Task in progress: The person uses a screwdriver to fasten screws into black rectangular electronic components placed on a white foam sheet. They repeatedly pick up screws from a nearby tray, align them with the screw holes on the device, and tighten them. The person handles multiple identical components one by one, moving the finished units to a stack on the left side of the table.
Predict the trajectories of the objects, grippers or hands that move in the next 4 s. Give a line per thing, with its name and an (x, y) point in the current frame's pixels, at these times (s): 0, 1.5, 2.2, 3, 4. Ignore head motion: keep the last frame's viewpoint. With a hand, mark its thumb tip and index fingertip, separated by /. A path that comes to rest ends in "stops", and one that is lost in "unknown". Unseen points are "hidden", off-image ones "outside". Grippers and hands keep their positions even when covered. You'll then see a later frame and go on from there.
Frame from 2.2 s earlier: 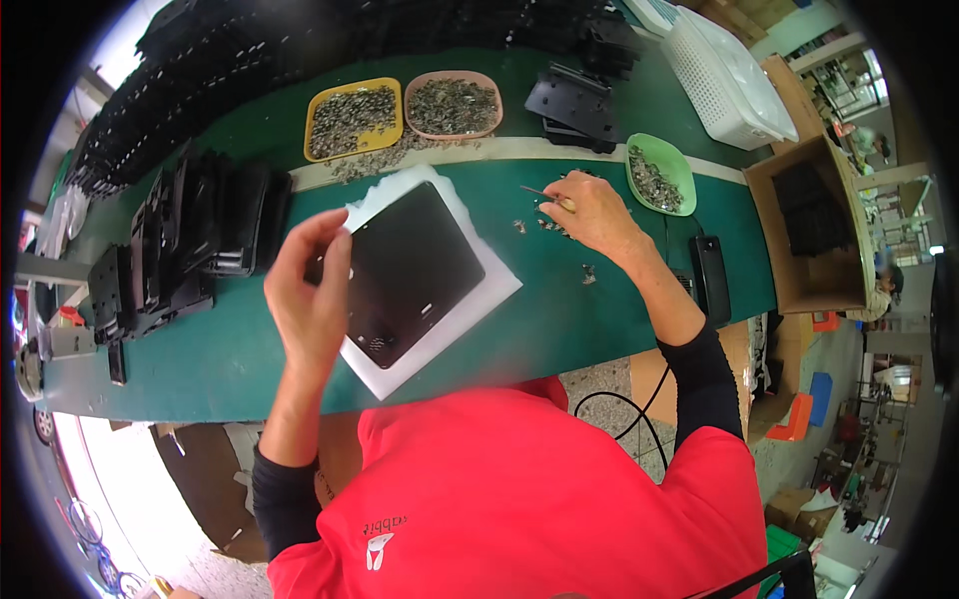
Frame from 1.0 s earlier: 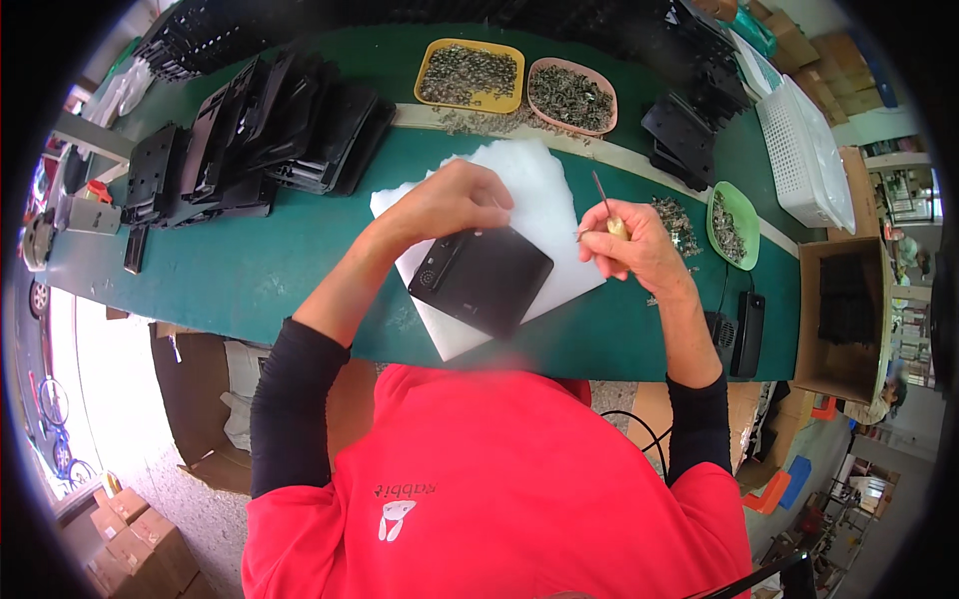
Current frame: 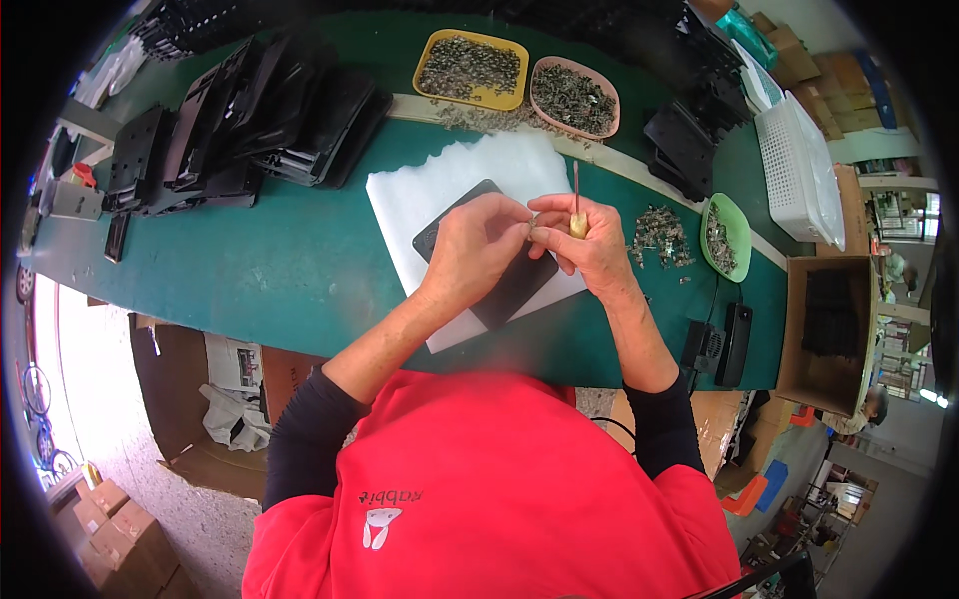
yellow-handled screwdriver: (578, 217) (534, 182) (514, 182) (526, 178) (518, 223)
small metal clip: (532, 220) (512, 201) hidden hidden hidden
left hand: (518, 227)/(521, 221) (492, 249)/(472, 201) (501, 264)/(475, 197) (498, 259)/(480, 198) (502, 254)/(500, 204)
right hand: (536, 228)/(530, 212) (520, 199)/(524, 207) (510, 190)/(526, 192) (503, 188)/(511, 187) (527, 256)/(520, 210)

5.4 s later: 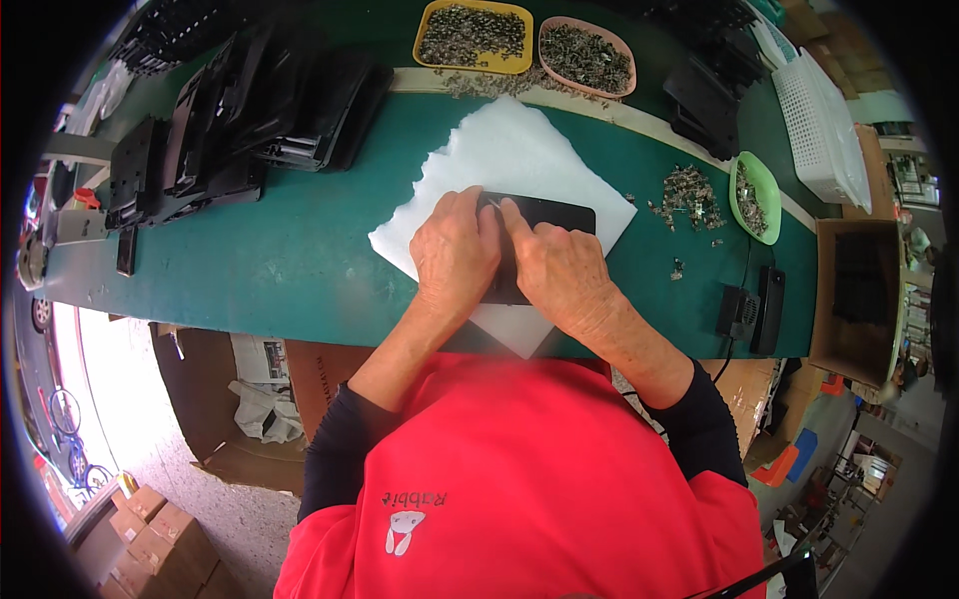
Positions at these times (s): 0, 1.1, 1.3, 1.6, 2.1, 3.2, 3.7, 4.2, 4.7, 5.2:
black rectangular plastic device: (524, 250) (530, 251) (529, 254) (530, 255) (529, 255) (531, 251) (527, 252) (526, 251) (506, 271) (514, 257)
yellow-handled screwdriver: (506, 214) (523, 216) (526, 216) (528, 218) (527, 218) (525, 198) (516, 202) (541, 154) (562, 115) (521, 100)
left hand: (485, 209)/(476, 192) (501, 213)/(488, 196) (495, 214)/(488, 195) (494, 215)/(487, 196) (498, 216)/(488, 206) (494, 209)/(487, 192) (491, 209)/(485, 193) (488, 208)/(483, 202) (524, 212)/(533, 207) (534, 188)/(536, 178)
right hand: (526, 249)/(516, 206) (525, 250)/(517, 209) (548, 250)/(535, 208) (550, 247)/(537, 209) (552, 250)/(531, 212) (558, 217)/(544, 211) (540, 221)/(530, 215) (524, 225)/(527, 226) (546, 119)/(544, 117) (512, 103)/(516, 104)

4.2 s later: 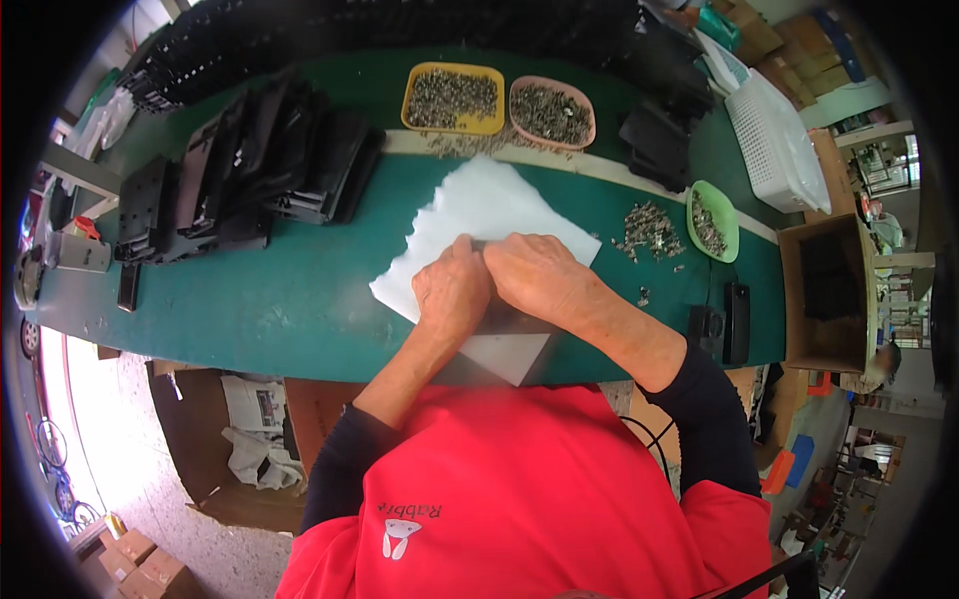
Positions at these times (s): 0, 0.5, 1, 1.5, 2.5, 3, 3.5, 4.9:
black rectangular plastic device: (506, 294) (492, 311) (498, 296) stops
yellow-handled screwdriver: (516, 206) (533, 169) (497, 157) (503, 169) (517, 198) (540, 201) (547, 230) (528, 263)
small metal spring: hidden hidden hidden hidden (483, 202) (502, 216) hidden hidden
left hand: (472, 257)/(467, 251) (503, 258)/(511, 253) (511, 236)/(513, 227) (466, 161)/(463, 160) (481, 208)/(478, 201) (446, 182)/(443, 172) (489, 167)/(485, 167) (477, 174)/(477, 175)
right hand: (504, 270)/(507, 271) (519, 174)/(517, 172) (489, 160)/(492, 160) (491, 163)/(493, 161) (489, 200)/(486, 205) (506, 210)/(506, 218) (526, 243)/(527, 250) (527, 258)/(520, 252)

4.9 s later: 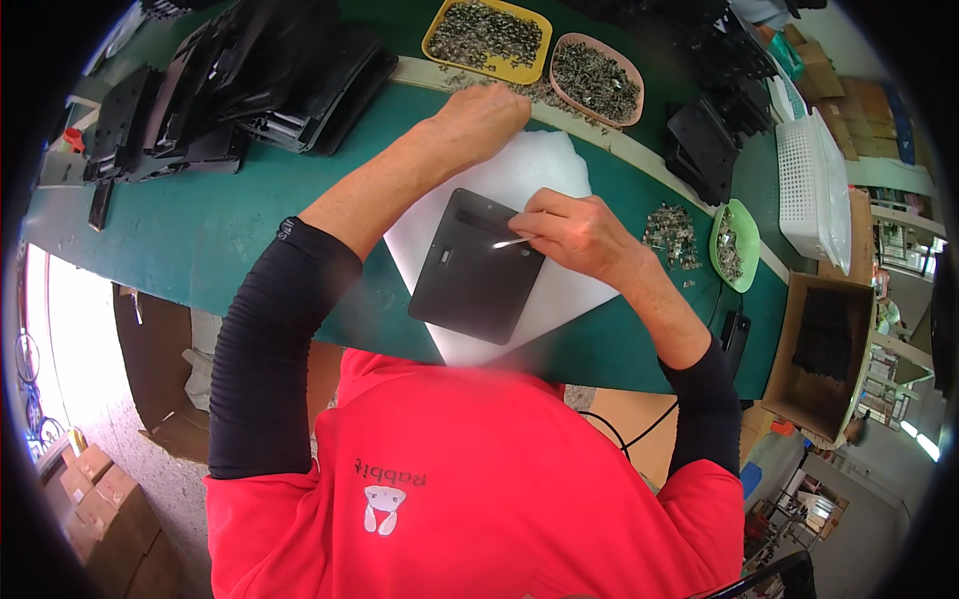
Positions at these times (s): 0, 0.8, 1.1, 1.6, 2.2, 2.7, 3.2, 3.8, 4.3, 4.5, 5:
yellow-handled screwdriver: (532, 238) (600, 190) (586, 201) (567, 235) (563, 225) (525, 226) (525, 236) (518, 237) (510, 242) (520, 229) (510, 216)
small metal spring: hidden (560, 189) (541, 189) (527, 213) (517, 241) hidden hidden hidden hidden hidden hidden
left hand: (497, 125)/(496, 125) (503, 138)/(496, 149) (532, 193)/(530, 209) (519, 222)/(522, 227) (502, 249)/(503, 253) (474, 222)/(478, 222) (470, 221)/(478, 221) (468, 230)/(479, 228) (463, 219)/(474, 220) (474, 209)/(482, 209) (481, 182)/(494, 182)
right hand: (532, 232)/(525, 225) (565, 193)/(563, 187) (549, 197)/(549, 187) (538, 215)/(540, 204) (526, 240)/(523, 241) (540, 219)/(536, 213) (540, 220)/(544, 218) (532, 219)/(533, 217) (536, 215)/(534, 214) (540, 217)/(530, 212) (535, 212)/(520, 204)

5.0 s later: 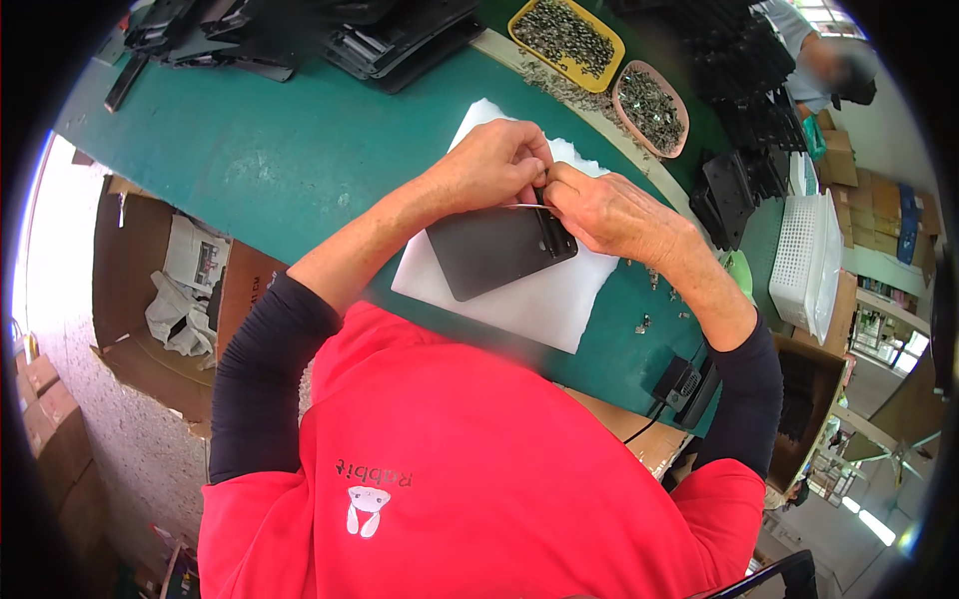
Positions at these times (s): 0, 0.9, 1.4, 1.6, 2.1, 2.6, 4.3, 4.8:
black rectangular plastic device: (501, 237) (496, 232) (497, 228) (496, 229) (494, 225) (496, 227) (492, 224) (471, 213)
yellow-handled screwdriver: (545, 207) (539, 220) (566, 189) (570, 194) (561, 229) (551, 228) hidden hidden
left hand: (531, 166)/(540, 170) (535, 149)/(536, 152) (535, 149)/(532, 148) (529, 140)/(529, 140) (500, 161)/(505, 153) (506, 165)/(506, 156) (502, 167)/(505, 160) (501, 158)/(490, 148)
right hand: (569, 209)/(559, 197) (568, 218)/(566, 213) (550, 210)/(555, 202) (547, 209)/(554, 206) (566, 246)/(564, 216) (560, 267)/(561, 218) (536, 258)/(553, 212) (535, 247)/(543, 226)

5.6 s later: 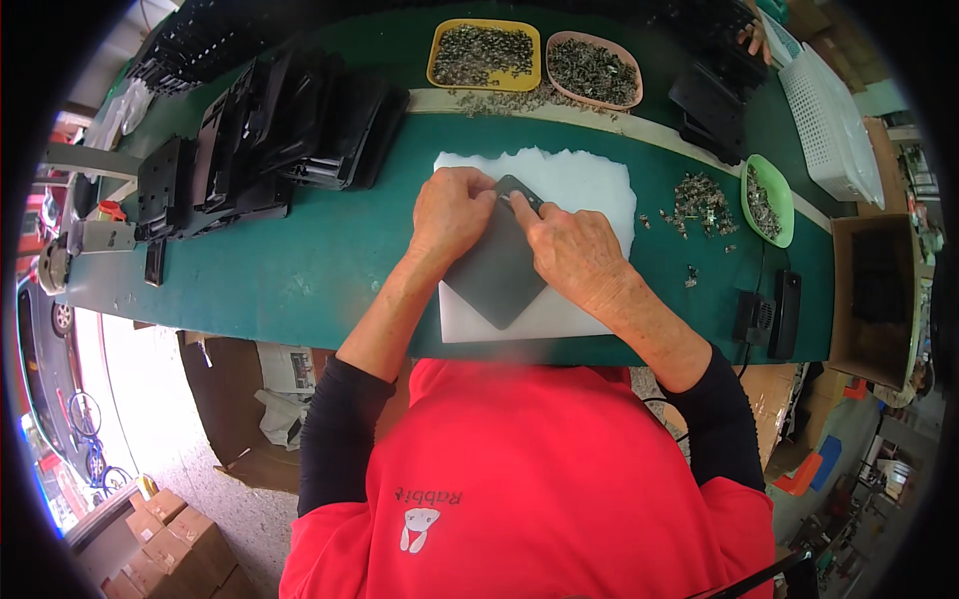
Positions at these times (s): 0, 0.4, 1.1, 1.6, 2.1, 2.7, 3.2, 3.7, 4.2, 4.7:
black rectangular plastic device: (501, 252) (504, 252) (495, 241) (481, 235) stops
yellow-handled screwdriver: (517, 208) (549, 208) (613, 211) (539, 267) (538, 274) (582, 215) (555, 249) (579, 171) (539, 181) (560, 226)
left hand: (484, 196)/(485, 190) (492, 197)/(490, 190) (529, 284)/(554, 265) (520, 278)/(520, 252) (520, 278)/(523, 260) (534, 279)/(532, 247) (531, 279)/(532, 255) (546, 274)/(536, 223) (545, 271)/(535, 234) (538, 268)/(534, 236)
right hand: (545, 239)/(521, 196) (529, 241)/(527, 236) (616, 226)/(598, 211) (558, 280)/(563, 281) (558, 284)/(558, 286) (571, 217)/(562, 208) (537, 240)/(534, 225) (556, 168)/(555, 166) (524, 178)/(524, 166) (543, 214)/(542, 199)

